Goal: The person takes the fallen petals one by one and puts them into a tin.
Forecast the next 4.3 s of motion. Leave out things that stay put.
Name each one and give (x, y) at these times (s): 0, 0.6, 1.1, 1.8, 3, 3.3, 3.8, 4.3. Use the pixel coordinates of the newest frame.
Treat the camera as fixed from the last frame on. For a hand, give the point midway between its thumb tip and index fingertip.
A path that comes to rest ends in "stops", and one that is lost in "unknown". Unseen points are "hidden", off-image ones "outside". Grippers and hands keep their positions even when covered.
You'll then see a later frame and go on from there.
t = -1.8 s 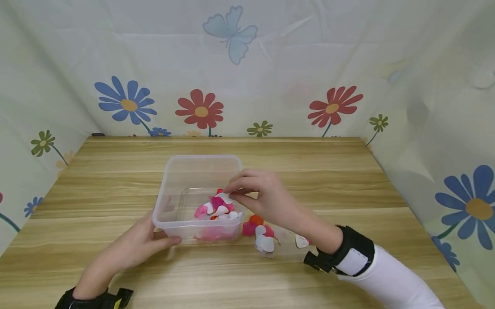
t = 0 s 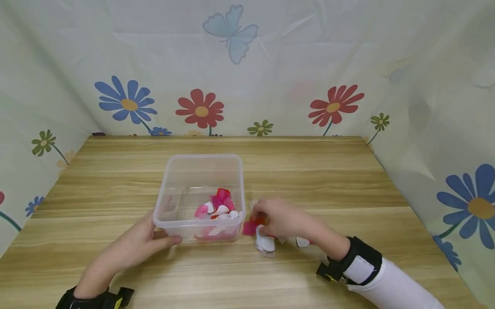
bluish white petal: (266, 244) (264, 240) (266, 239) (261, 216) (230, 195) (226, 201) (232, 211) (232, 211)
right hand: (260, 224) (261, 229) (262, 224) (265, 207) (241, 187) (234, 192) (234, 192) (257, 177)

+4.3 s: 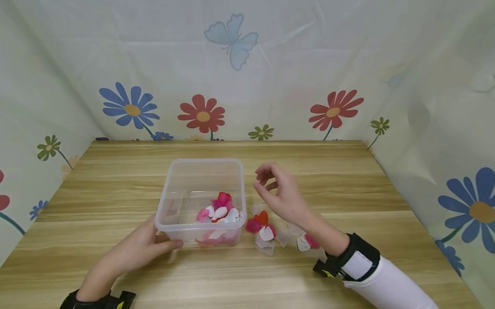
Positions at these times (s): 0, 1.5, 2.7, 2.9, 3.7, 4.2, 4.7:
small white petal: (266, 233) (266, 234) (262, 225) (261, 216) (249, 186) (225, 196) hidden
right hand: (258, 180) (266, 232) (269, 221) (267, 214) (256, 186) (235, 195) (231, 196)

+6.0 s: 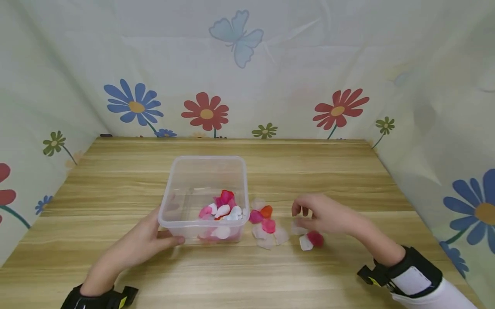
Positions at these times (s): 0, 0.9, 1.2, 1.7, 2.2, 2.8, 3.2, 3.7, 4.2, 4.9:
deep pink petal: (316, 239) (314, 237) (315, 239) (310, 231) (299, 212) (282, 196) (263, 191) (234, 198) (234, 200) (227, 214)
white petal with dark specks: (306, 243) (306, 243) (306, 243) (302, 242) (296, 237) stops
right hand: (298, 218) (313, 235) (315, 231) (312, 227) (305, 211) (290, 196) (273, 191) (246, 194) (240, 194) (248, 189)

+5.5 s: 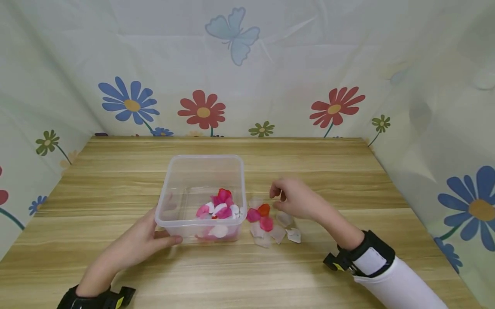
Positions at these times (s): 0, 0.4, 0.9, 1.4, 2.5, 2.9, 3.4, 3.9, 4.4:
translucent pale pink petal: (285, 219) (283, 217) (283, 215) (278, 203) (232, 196) hidden hidden hidden hidden
right hand: (276, 200) (285, 215) (287, 212) (281, 201) (238, 195) (237, 192) (264, 182) (285, 214) (292, 229)

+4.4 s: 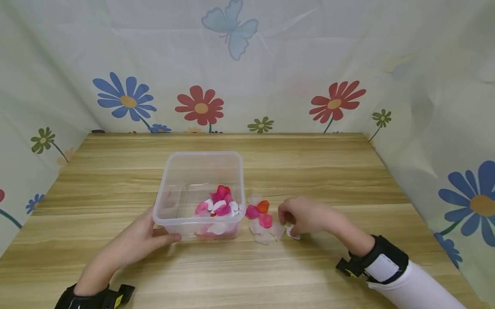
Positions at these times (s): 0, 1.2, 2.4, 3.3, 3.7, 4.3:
white petal with dark specks: (292, 232) (273, 200) (226, 198) hidden hidden hidden
right hand: (291, 226) (277, 200) (230, 199) (258, 183) (259, 198) (260, 205)

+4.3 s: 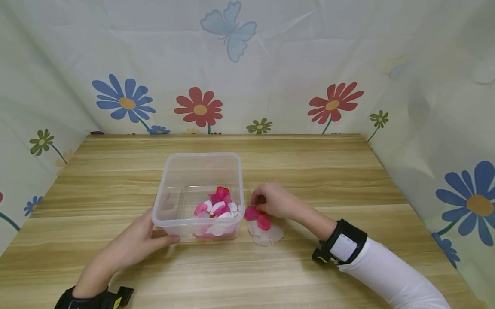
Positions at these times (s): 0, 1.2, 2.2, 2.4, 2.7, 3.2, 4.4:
translucent pale petal: (254, 202) (253, 182) (223, 198) (220, 206) hidden hidden hidden
right hand: (259, 206) (259, 181) (230, 197) (227, 203) (228, 196) (254, 171) (265, 210)

